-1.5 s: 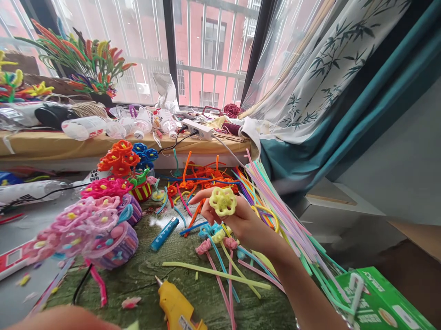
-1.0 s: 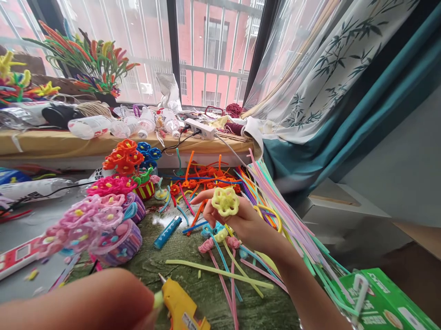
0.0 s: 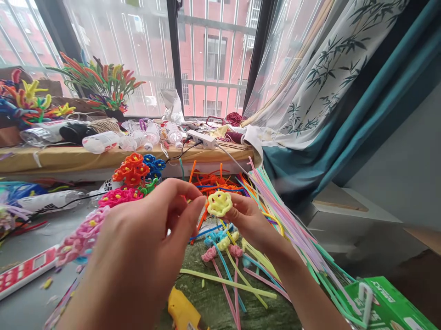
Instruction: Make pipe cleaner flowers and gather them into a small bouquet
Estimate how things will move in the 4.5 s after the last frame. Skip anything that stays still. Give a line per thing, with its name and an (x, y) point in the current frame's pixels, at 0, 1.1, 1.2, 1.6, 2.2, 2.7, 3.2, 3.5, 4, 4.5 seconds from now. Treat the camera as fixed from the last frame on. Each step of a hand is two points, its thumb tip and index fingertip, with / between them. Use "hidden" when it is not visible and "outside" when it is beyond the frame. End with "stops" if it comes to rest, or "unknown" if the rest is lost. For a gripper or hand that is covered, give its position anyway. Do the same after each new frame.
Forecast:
yellow pipe cleaner flower: (220, 204) (226, 199) (227, 199) (228, 199) (228, 198) (231, 198) (230, 200) (232, 199) (236, 201) (235, 202)
left hand: (203, 201)/(199, 207) (215, 202)/(215, 205) (217, 203)/(216, 205) (219, 203)/(217, 206) (219, 202)/(216, 204) (221, 201)/(219, 203) (222, 203)/(219, 205) (216, 202)/(216, 200) (224, 210)/(224, 211) (226, 210)/(225, 211)
right hand: (222, 208)/(212, 213) (228, 199)/(222, 202) (228, 199)/(222, 202) (230, 199)/(223, 202) (230, 200)/(224, 202) (232, 199)/(226, 204) (233, 200)/(227, 204) (235, 199)/(226, 202) (235, 201)/(227, 205) (235, 202)/(226, 205)

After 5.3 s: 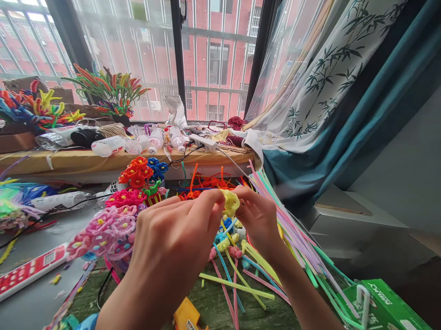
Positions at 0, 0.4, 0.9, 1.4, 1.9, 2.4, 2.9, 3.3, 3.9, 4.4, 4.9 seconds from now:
yellow pipe cleaner flower: (230, 203) (230, 203) (229, 202) (230, 203) (230, 205) (229, 206) (229, 206) (225, 199) (223, 191) (211, 184) (203, 182)
left hand: (220, 206)/(219, 208) (219, 205)/(220, 208) (219, 206)/(220, 206) (219, 205)/(220, 207) (220, 208)/(219, 210) (219, 210)/(220, 209) (218, 207)/(219, 209) (212, 197)/(212, 198) (232, 203)/(225, 197) (228, 192)/(218, 207) (220, 192)/(209, 201)
right hand: (230, 203)/(222, 204) (230, 203)/(222, 203) (228, 203)/(223, 205) (232, 201)/(223, 203) (232, 204)/(222, 203) (232, 205)/(221, 204) (231, 206)/(219, 206) (227, 202)/(220, 202) (224, 204)/(223, 204) (216, 204)/(214, 211) (210, 220)/(217, 226)

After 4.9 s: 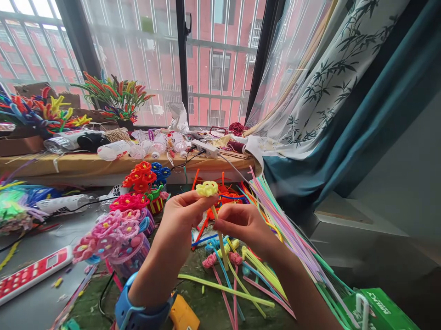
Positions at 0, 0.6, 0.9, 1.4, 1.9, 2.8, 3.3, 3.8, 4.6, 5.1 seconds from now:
yellow pipe cleaner flower: (207, 189) (202, 184) (203, 185) (203, 185) (185, 180) (229, 250) (245, 254) (237, 257) (218, 206) (203, 184)
left hand: (222, 198)/(211, 206) (219, 191)/(206, 207) (218, 192)/(211, 201) (221, 193)/(211, 195) (206, 184)/(190, 203) unknown
right hand: (213, 225)/(219, 231) (211, 215)/(212, 214) (220, 211)/(217, 216) (220, 209)/(217, 223) (215, 214)/(210, 219) (212, 240)/(206, 247) (219, 243)/(208, 251) (215, 238)/(207, 249) (207, 243)/(211, 250) (209, 249)/(205, 236)

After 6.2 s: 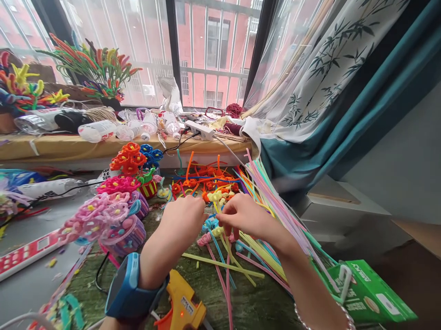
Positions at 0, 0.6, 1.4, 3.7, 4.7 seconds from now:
yellow pipe cleaner flower: (217, 196) (224, 192) (229, 189) (235, 252) (235, 244)
long yellow-green pipe cleaner: (216, 263) (216, 263) (240, 243) (226, 304) hidden
left hand: (205, 215)/(200, 220) (221, 240)/(225, 243) (228, 238)/(221, 241) unknown
right hand: (220, 221)/(227, 236) (226, 214)/(233, 228) (232, 211)/(235, 223) (264, 313)/(260, 329) (231, 262)/(232, 260)

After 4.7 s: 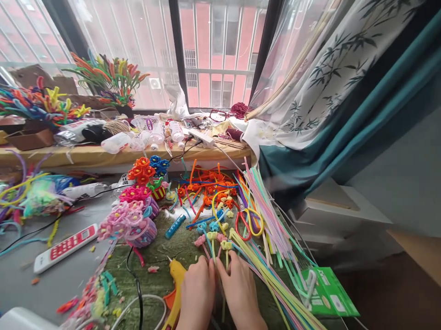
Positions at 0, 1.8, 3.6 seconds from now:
yellow pipe cleaner flower: (227, 245) (235, 208) (226, 244)
pink pipe cleaner flower: (200, 241) (225, 207) (207, 264)
pink pipe cleaner flower: (222, 238) hidden (212, 234)
blue pipe cleaner flower: (202, 228) (247, 229) (264, 290)
blue pipe cleaner flower: (214, 225) (238, 197) (199, 233)
left hand: (208, 261)/(210, 272) (217, 267)/(217, 257) (206, 247)/(209, 237)
right hand: (222, 258)/(225, 256) (229, 235)/(221, 242) (213, 258)/(209, 251)

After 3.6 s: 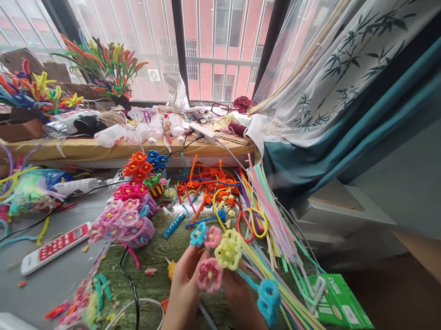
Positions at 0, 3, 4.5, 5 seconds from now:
yellow pipe cleaner flower: (229, 249) (210, 193) (212, 197) (207, 210)
pink pipe cleaner flower: (209, 274) (209, 203) (207, 220) (205, 230)
pink pipe cleaner flower: (213, 237) hidden (204, 188) (207, 194)
blue pipe cleaner flower: (269, 298) (175, 230) (226, 207) (222, 222)
blue pipe cleaner flower: (198, 236) (198, 201) (198, 206) (194, 213)
left hand: (208, 254)/(210, 241) (186, 262)/(186, 271) (205, 224)/(206, 226) (192, 226)/(184, 218)
right hand: (215, 264)/(210, 256) (198, 209)/(201, 210) (194, 217)/(202, 220) (198, 221)/(201, 208)

